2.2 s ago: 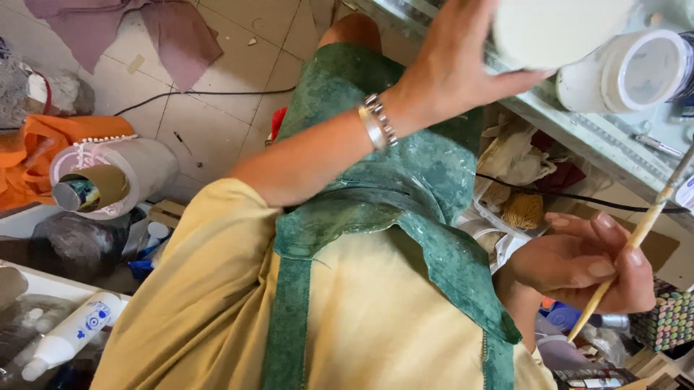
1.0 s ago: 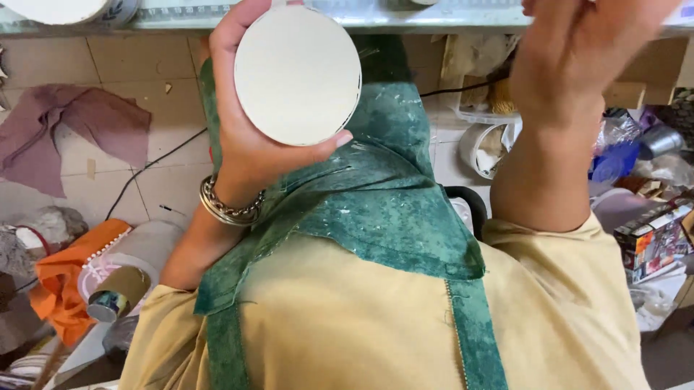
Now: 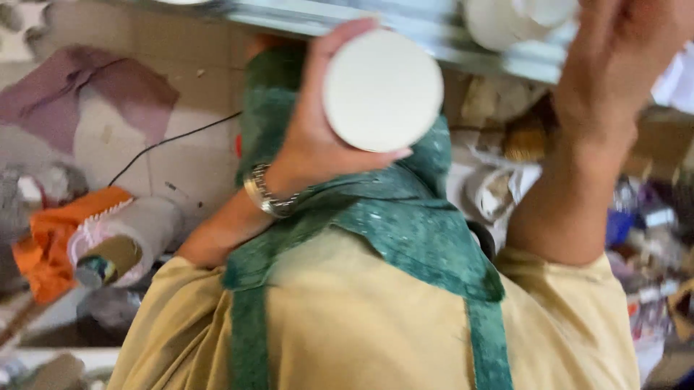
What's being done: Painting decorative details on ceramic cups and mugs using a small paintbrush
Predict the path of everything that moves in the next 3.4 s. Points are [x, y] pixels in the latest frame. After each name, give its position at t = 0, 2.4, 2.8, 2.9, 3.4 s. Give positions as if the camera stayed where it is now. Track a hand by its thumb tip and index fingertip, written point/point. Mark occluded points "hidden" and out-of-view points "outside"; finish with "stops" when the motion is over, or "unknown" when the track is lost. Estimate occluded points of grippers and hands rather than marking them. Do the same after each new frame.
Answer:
cream ceramic cup with blue leaf pattern: [383, 91] [368, 102] [368, 101] [370, 104] [382, 119]
small wooden-handled paintbrush: hidden hidden [584, 2] outside [570, 2]
left hand: [404, 152]/[359, 24] [394, 161]/[338, 43] [393, 161]/[336, 44] [394, 161]/[341, 45] [402, 173]/[364, 64]

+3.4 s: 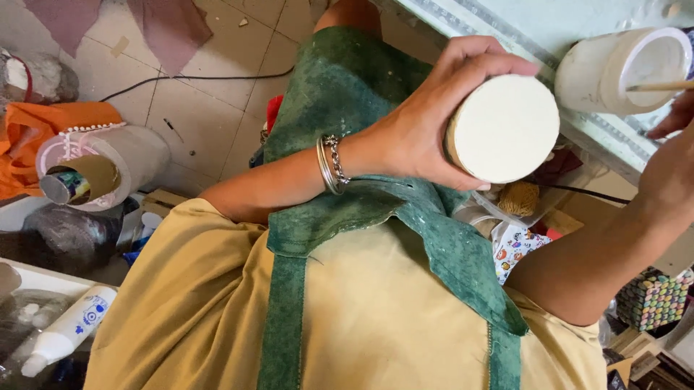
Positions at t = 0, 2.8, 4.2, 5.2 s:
small wooden-handled paintbrush: [661, 87] hidden [629, 220] [610, 225]
left hand: [489, 185]/[521, 70] [472, 166]/[505, 65] [491, 171]/[507, 60] [480, 154]/[490, 77]
right hand: outside/[673, 97] outside [639, 221]/[625, 213] [642, 230]/[621, 226]

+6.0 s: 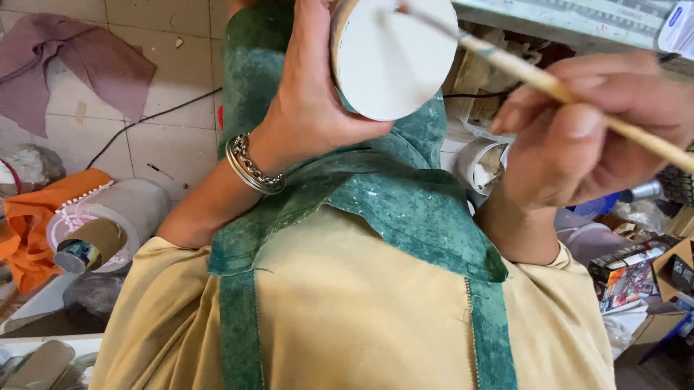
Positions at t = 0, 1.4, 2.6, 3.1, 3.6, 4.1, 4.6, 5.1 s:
cream ceramic cup with blue leaf pattern: [393, 54] [376, 48] [377, 47] [379, 48] [383, 49] [376, 45] [369, 45] [370, 44]
small wooden-handled paintbrush: [558, 91] [547, 138] [561, 90] [562, 105] [570, 102] [562, 107] [518, 143] [527, 159]
left hand: [398, 113]/outside [392, 100]/outside [386, 93]/outside [386, 97]/outside [390, 98]/outside [390, 91]/outside stops
right hand: [587, 108]/[577, 95] [570, 131]/[548, 136] [590, 100]/[569, 105] [575, 106]/[569, 104] [584, 100]/[563, 101] [579, 111]/[526, 119] [536, 148]/[526, 134] [521, 147]/[488, 146]

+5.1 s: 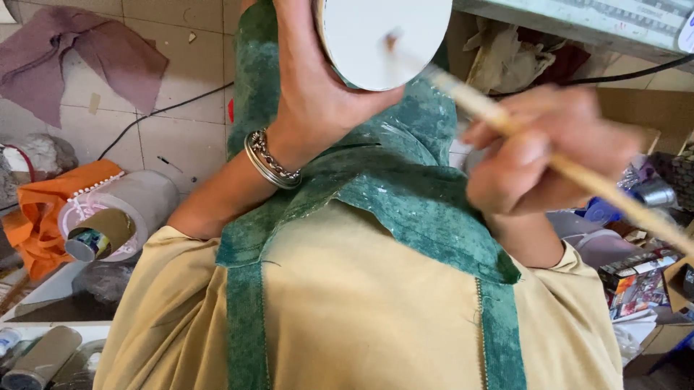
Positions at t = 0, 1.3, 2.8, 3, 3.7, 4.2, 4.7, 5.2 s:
cream ceramic cup with blue leaf pattern: [383, 36] [391, 39] [391, 36] [397, 40] [390, 37] [384, 35] [375, 29] [374, 29]
small wooden-handled paintbrush: [542, 152] [558, 119] [562, 128] [548, 148] [606, 131] [613, 125] [597, 112] [564, 155]
left hand: [404, 84]/outside [411, 86]/outside [403, 73]/outside [412, 63]/outside [390, 42]/[365, 32] [395, 46]/[340, 9] [398, 90]/outside [400, 76]/outside
right hand: [537, 139]/[502, 139] [570, 125]/[550, 115] [566, 134]/[573, 127] [552, 151]/[550, 134] [639, 144]/[623, 132] [655, 143]/[649, 125] [620, 103]/[563, 113] [557, 146]/[524, 145]

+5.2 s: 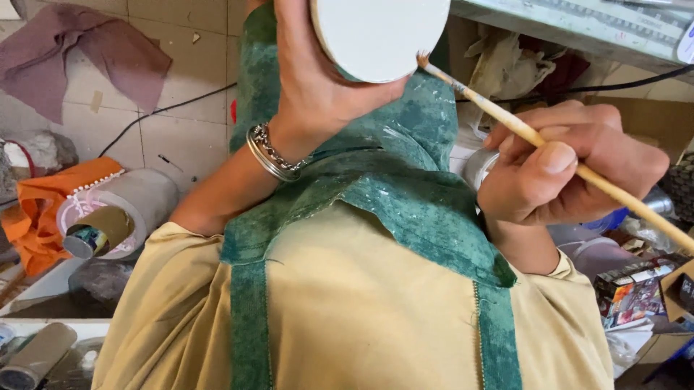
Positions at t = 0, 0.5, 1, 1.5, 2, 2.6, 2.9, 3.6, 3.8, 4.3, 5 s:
cream ceramic cup with blue leaf pattern: [380, 32] [393, 17] [380, 35] [410, 42] [418, 56] [411, 50] [407, 49] [391, 14] [392, 18] [383, 8] [392, 16]
small wooden-handled paintbrush: [564, 157] [534, 171] [624, 99] [611, 135] [641, 65] [621, 96] [609, 124] [621, 136] [597, 150] [519, 180] [515, 167]
left hand: [404, 79]/outside [416, 78]/outside [417, 94]/outside [424, 121]/outside [422, 142]/outside [420, 124]/outside [421, 119]/outside [415, 97]/outside [410, 92]/outside [401, 88]/outside [409, 84]/[355, 0]
right hand: [558, 147]/[525, 148] [524, 168]/[531, 149] [641, 134]/[648, 119] [600, 126]/[550, 147] [670, 59]/[645, 60] [637, 131]/[596, 103] [588, 179]/[565, 122] [653, 174]/[656, 152] [594, 177]/[618, 154] [517, 193]/[535, 180] [514, 174]/[533, 171]

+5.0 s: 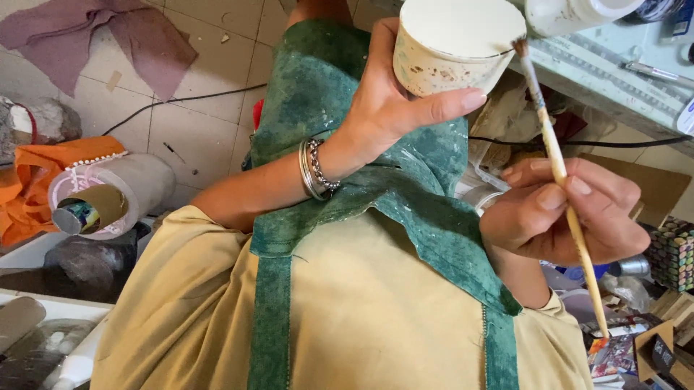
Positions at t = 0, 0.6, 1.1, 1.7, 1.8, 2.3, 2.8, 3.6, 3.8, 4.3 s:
cream ceramic cup with blue leaf pattern: [458, 46] [453, 52] [450, 50] [456, 56] [457, 54] [457, 53] [447, 70] [445, 78] [439, 75] [450, 80]
small wooden-handled paintbrush: [563, 186] [503, 196] [584, 173] [616, 162] [626, 157] [649, 131] [680, 156] [602, 201] [598, 216] [612, 188]
left hand: [464, 106]/[424, 27] [466, 103]/[426, 30] [461, 92]/[446, 31] [453, 78]/[468, 50] [452, 73]/[471, 53] [439, 86]/[474, 45] [412, 57]/[452, 50] [417, 67]/[448, 40] [423, 80]/[440, 33] [421, 72]/[458, 43]
right hand: [562, 191]/[577, 192] [494, 194]/[509, 185] [583, 163]/[595, 165] [619, 151]/[624, 156] [627, 144]/[631, 149] [651, 121]/[646, 123] [683, 143]/[668, 131] [590, 178]/[576, 168] [575, 181]/[549, 177] [605, 162]/[574, 157]

